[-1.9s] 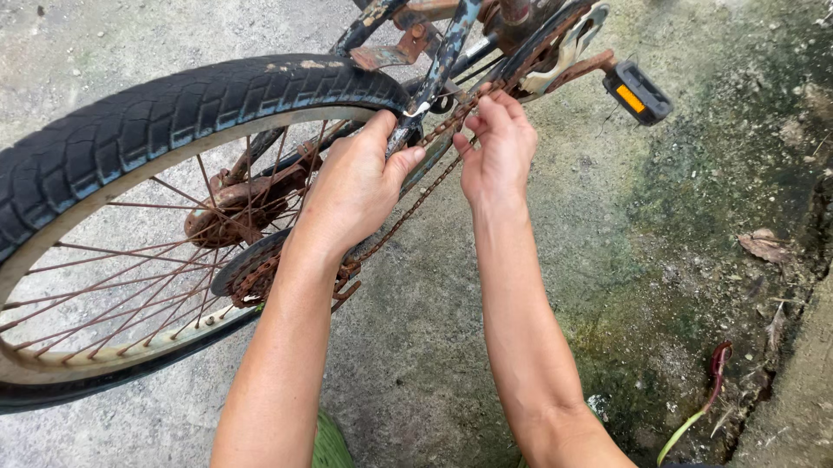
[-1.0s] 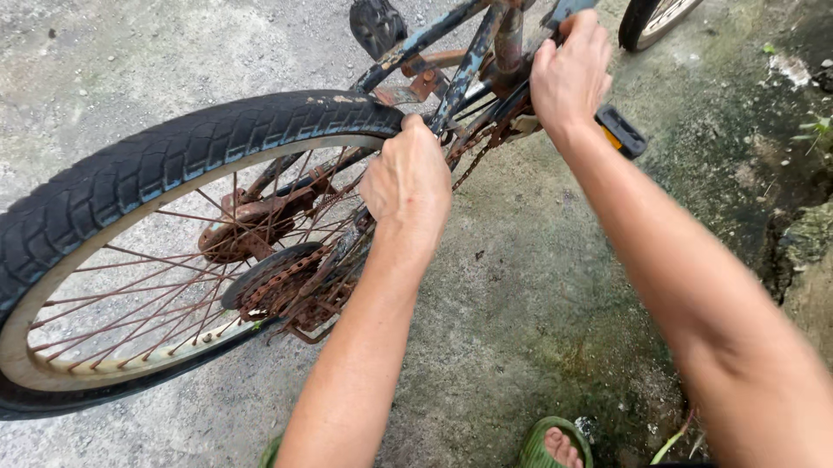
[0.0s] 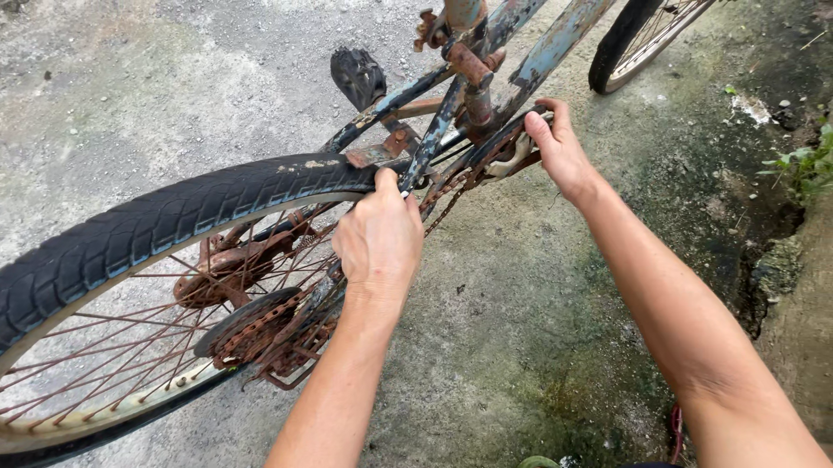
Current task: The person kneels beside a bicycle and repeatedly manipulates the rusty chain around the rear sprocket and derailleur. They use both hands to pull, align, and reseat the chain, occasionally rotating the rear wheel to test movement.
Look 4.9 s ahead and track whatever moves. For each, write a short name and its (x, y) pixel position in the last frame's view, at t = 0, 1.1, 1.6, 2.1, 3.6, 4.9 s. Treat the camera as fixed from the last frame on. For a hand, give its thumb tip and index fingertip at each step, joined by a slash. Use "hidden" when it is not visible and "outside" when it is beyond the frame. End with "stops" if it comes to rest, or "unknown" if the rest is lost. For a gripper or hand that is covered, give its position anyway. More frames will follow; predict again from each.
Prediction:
left hand: (412, 197)/(390, 189) (411, 193)/(392, 193) (408, 193)/(391, 192) (406, 192)/(393, 189) (396, 192)/(392, 190) (398, 192)/(394, 184)
right hand: (530, 112)/(539, 101) (535, 108)/(536, 101) (538, 105)/(536, 101) (537, 102)/(534, 97) (590, 138)/(599, 142) (555, 85)/(536, 102)

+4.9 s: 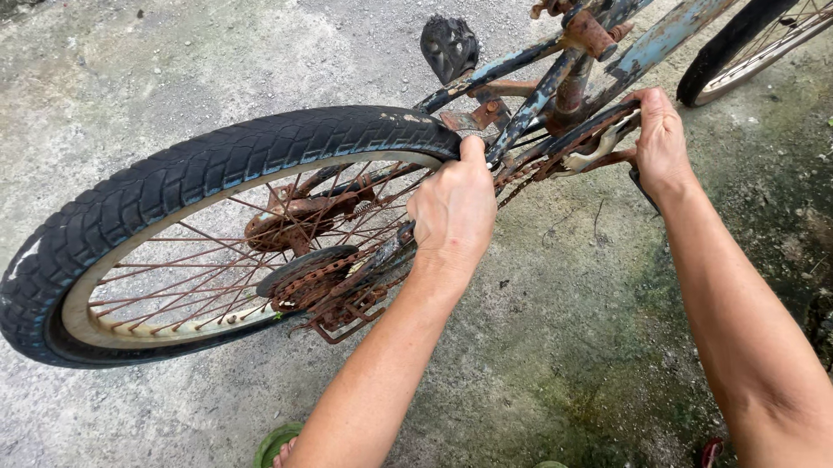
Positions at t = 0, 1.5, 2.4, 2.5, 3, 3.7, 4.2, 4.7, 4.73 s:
rusty bicycle chain: (510, 182) (504, 204) (494, 204) (495, 205) (500, 204) (496, 202) (497, 201) (508, 199) (510, 197)
right hand: (653, 89)/(625, 105) (547, 165)/(548, 163) (507, 161)/(516, 156) (511, 151)/(510, 141) (601, 212)/(602, 210) (496, 192)/(500, 190) (496, 193)/(501, 193) (510, 187)/(517, 187) (510, 186)/(515, 186)

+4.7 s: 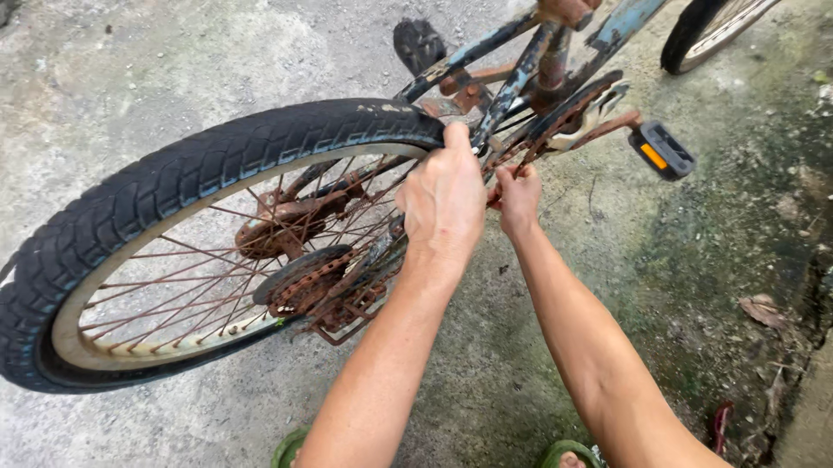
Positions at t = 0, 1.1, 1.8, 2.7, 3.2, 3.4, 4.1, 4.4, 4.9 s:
rusty bicycle chain: (498, 177) (497, 157) (497, 157) (494, 158) (500, 156) (496, 152) (496, 154) (495, 145) (496, 145)
left hand: (459, 155)/(452, 148) (461, 154)/(454, 144) (457, 149)/(450, 146) (458, 154)/(451, 145) (460, 153)/(452, 147) (463, 152)/(453, 145) (476, 154)/(456, 150) (468, 151)/(456, 147) (469, 152)/(456, 143)
right hand: (497, 168)/(502, 168) (498, 167)/(492, 162) (492, 167)/(488, 165) (485, 168)/(476, 165) (492, 162)/(488, 155) (495, 163)/(495, 162) (511, 159)/(504, 161) (507, 152)/(503, 148) (507, 146)/(509, 147)

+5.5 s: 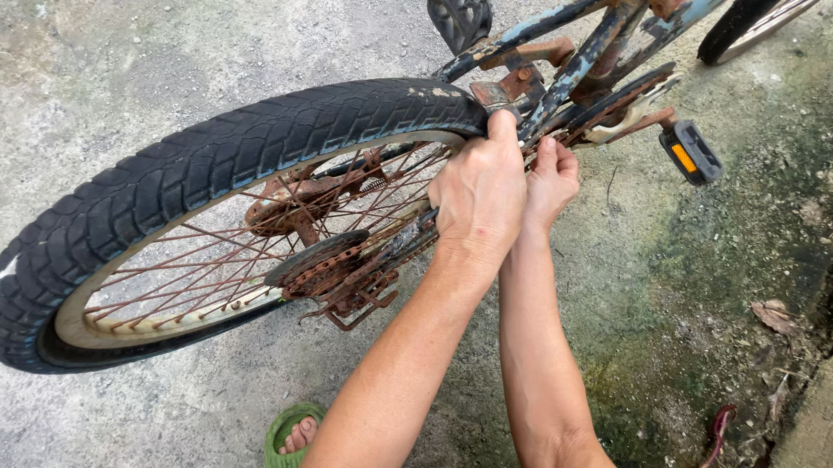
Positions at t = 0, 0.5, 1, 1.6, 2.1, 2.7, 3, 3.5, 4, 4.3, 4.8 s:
left hand: (508, 147)/(498, 140) (510, 144)/(497, 141) (503, 147)/(498, 140) (512, 154)/(496, 142) (513, 152)/(495, 145) (512, 158)/(494, 141) (523, 158)/(499, 146) (507, 154)/(496, 143) (507, 153)/(494, 139) (513, 149)/(497, 138) (514, 154)/(495, 138)
right hand: (548, 139)/(545, 144) (540, 141)/(547, 139) (584, 162)/(595, 158) (536, 159)/(538, 154) (517, 146)/(514, 138) (519, 159)/(517, 156) (525, 157)/(520, 157) (516, 159)/(509, 154) (514, 161)/(515, 164) (519, 159)/(517, 155) (539, 157)/(525, 157)

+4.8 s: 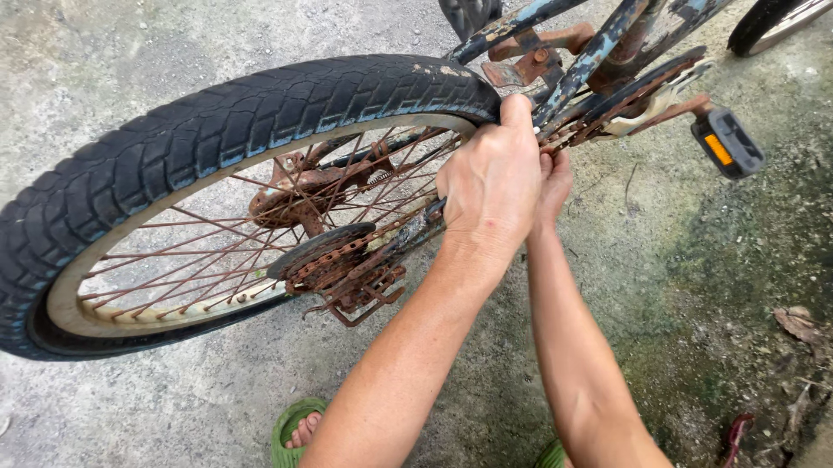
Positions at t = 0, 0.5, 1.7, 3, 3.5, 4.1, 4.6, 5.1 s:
rusty blue bicycle: (445, 127) (439, 126) (408, 141) stops
rusty bicycle chain: (551, 143) (553, 152) (440, 229) (438, 232) (433, 220) (434, 221) (427, 225) (417, 224)
left hand: (531, 142)/(511, 125) (513, 123)/(508, 112) (535, 105)/(528, 120) (528, 108)/(527, 122) (533, 107)/(529, 119) (531, 115)/(530, 120) (536, 113)/(536, 117) (529, 110)/(529, 118)
right hand: (553, 146)/(539, 146) (471, 207)/(464, 206) (427, 259)/(428, 247) (423, 272)/(425, 252) (424, 253)/(424, 241) (424, 260)/(425, 242) (394, 263)/(384, 256) (372, 265)/(358, 269)

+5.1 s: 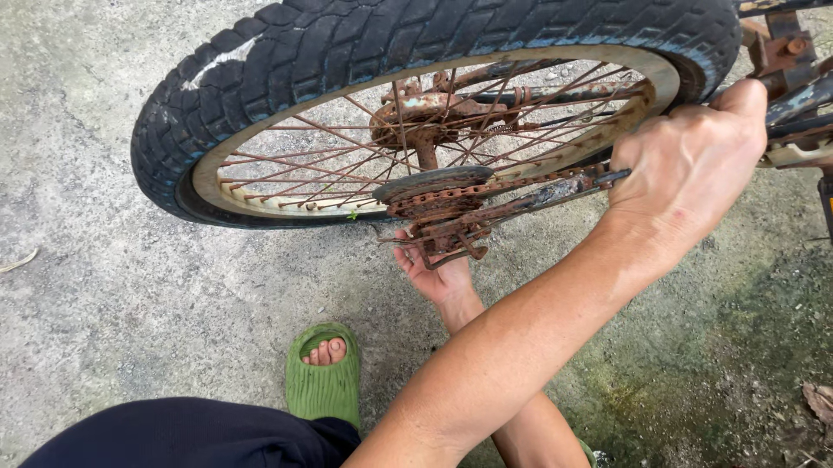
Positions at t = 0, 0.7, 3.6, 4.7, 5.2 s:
rusty blue bicycle: (553, 107) (570, 106) (528, 145) (556, 122) (573, 121)
rusty bicycle chain: (521, 198) (518, 220) (606, 195) (525, 214) (520, 205)
left hand: (714, 115)/(710, 124) (722, 105)/(717, 106) (694, 118)/(649, 126) (720, 126)/(707, 137) (715, 121)/(704, 136)
right hand: (438, 226)/(423, 224) (427, 227)/(420, 223) (442, 240)/(438, 226) (413, 255)/(420, 249) (407, 262)/(406, 265)

